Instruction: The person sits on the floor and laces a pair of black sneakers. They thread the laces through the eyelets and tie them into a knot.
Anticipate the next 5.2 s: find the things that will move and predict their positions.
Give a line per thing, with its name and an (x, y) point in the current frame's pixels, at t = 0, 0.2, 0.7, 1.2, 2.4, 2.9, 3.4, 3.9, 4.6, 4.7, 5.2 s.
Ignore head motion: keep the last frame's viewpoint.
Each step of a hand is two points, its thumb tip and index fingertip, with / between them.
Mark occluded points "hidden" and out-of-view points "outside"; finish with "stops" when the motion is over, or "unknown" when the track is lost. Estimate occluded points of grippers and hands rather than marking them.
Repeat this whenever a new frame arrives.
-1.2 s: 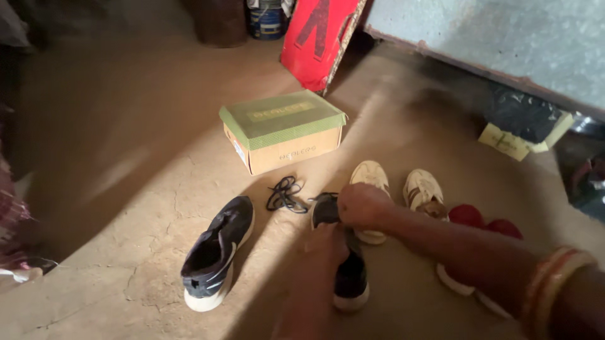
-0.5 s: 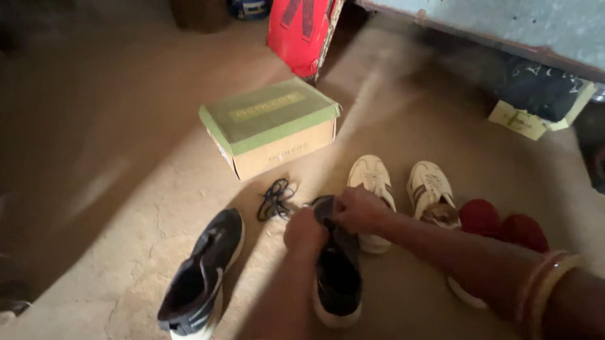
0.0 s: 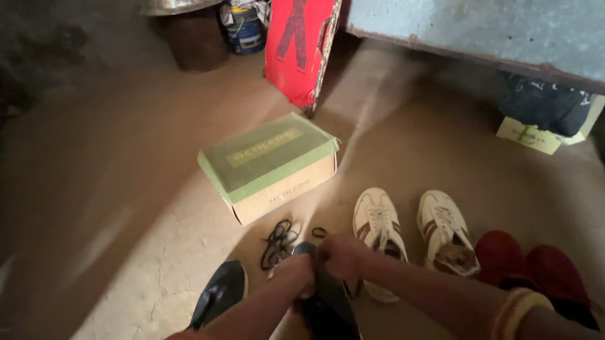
black shoelace: (320, 247) (325, 235) (312, 248) (302, 253) (320, 237) stops
left hand: (306, 285)/(307, 274) (304, 286)/(301, 280) (321, 288)/(313, 286) (322, 285)/(320, 281) (298, 297)/(300, 286) (296, 293)/(298, 282) (297, 293)/(300, 280) (295, 291)/(303, 276) (301, 283)/(305, 276) (300, 282)/(305, 275) (302, 276)/(306, 274)
right hand: (326, 266)/(321, 264) (322, 272)/(322, 273) (331, 288)/(331, 283) (303, 279)/(312, 278) (310, 270)/(310, 270) (308, 272)/(310, 271) (307, 273)/(312, 278) (313, 270)/(315, 272) (314, 272)/(320, 278) (313, 272)/(318, 279) (315, 270)/(312, 276)

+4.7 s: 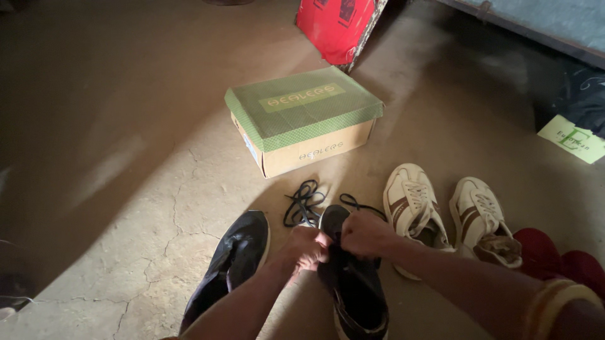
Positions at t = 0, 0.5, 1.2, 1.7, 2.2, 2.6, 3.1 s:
black sneaker with white sole: (351, 274) (354, 274) (357, 275) (363, 270) (368, 271) (366, 263) (359, 266)
black shoelace: (355, 206) (357, 206) (350, 208) (344, 222) (349, 216) (336, 212) (341, 210)
left hand: (328, 250)/(333, 244) (330, 244)/(333, 243) (329, 242)/(330, 246) (348, 229)/(339, 223) (353, 197)/(343, 187) (334, 202)/(335, 210) (344, 222)/(343, 228)
right hand: (347, 243)/(351, 250) (348, 241)/(343, 246) (350, 237)/(347, 236) (350, 238)/(345, 225) (351, 226)/(355, 221) (352, 226)/(353, 223) (338, 195)/(342, 197)

